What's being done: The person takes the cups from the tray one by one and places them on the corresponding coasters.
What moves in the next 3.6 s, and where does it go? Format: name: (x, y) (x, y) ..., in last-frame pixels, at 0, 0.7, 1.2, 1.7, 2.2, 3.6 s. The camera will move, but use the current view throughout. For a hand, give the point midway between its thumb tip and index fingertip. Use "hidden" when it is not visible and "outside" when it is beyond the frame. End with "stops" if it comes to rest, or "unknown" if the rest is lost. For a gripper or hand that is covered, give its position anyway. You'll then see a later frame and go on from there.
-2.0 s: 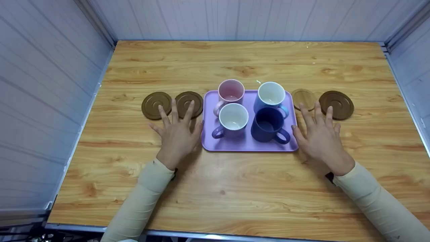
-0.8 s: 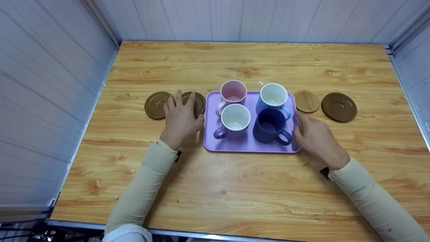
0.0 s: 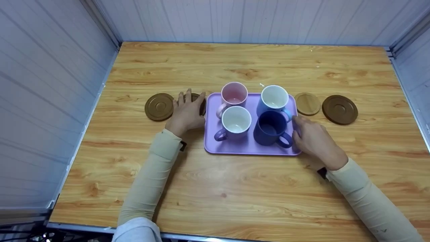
dark brown round coaster: (192, 106) (192, 106) (192, 105) (192, 100) (192, 96) (201, 80)
left hand: (202, 103) (200, 103) (200, 102) (199, 97) (200, 92) (209, 77)

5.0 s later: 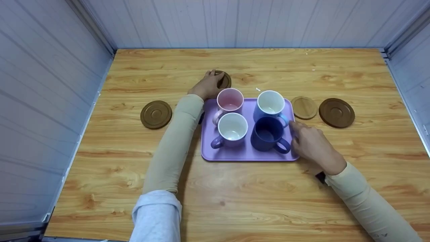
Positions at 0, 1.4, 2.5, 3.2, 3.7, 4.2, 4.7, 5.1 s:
left hand: (225, 80) (204, 79) (203, 121) (205, 125) stops
right hand: (290, 127) (290, 127) (290, 127) (290, 128) (290, 126) (299, 115) (302, 103) (300, 97)

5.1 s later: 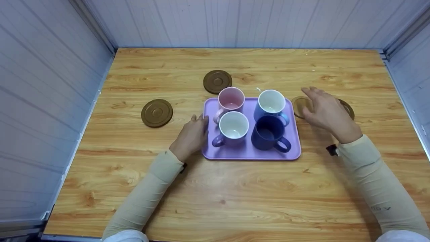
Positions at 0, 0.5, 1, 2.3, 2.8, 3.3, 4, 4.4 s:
light bamboo round coaster: (304, 108) (304, 108) (305, 106) (302, 101) (300, 96) (296, 90) (285, 83) (277, 80)
right hand: (301, 97) (296, 99) (292, 105) (292, 99) (292, 93) (286, 86) (274, 78) (267, 78)

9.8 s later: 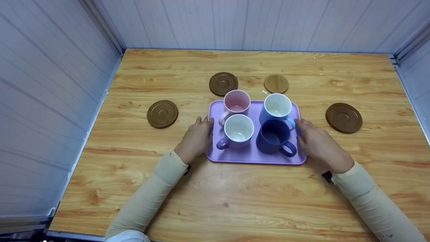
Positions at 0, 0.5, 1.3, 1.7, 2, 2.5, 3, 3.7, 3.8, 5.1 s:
dark brown round coaster: (163, 114) (163, 114) (163, 114) (163, 114) (163, 114) (163, 114) (163, 114) (162, 113) (163, 113) (171, 100)
left hand: (211, 124) (211, 124) (211, 125) (205, 117) (200, 112) (181, 102) (174, 103) (171, 105) (171, 105) (181, 94)

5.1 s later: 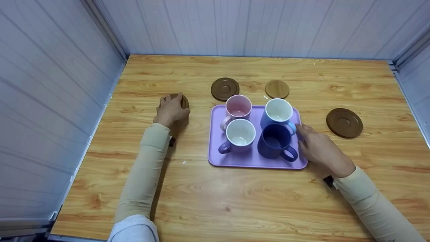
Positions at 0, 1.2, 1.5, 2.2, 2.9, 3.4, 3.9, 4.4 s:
dark brown round coaster: (174, 105) (177, 91) stops
left hand: (183, 99) (185, 86) (185, 85) (186, 82) (183, 78) (197, 101) (210, 123) (212, 127)

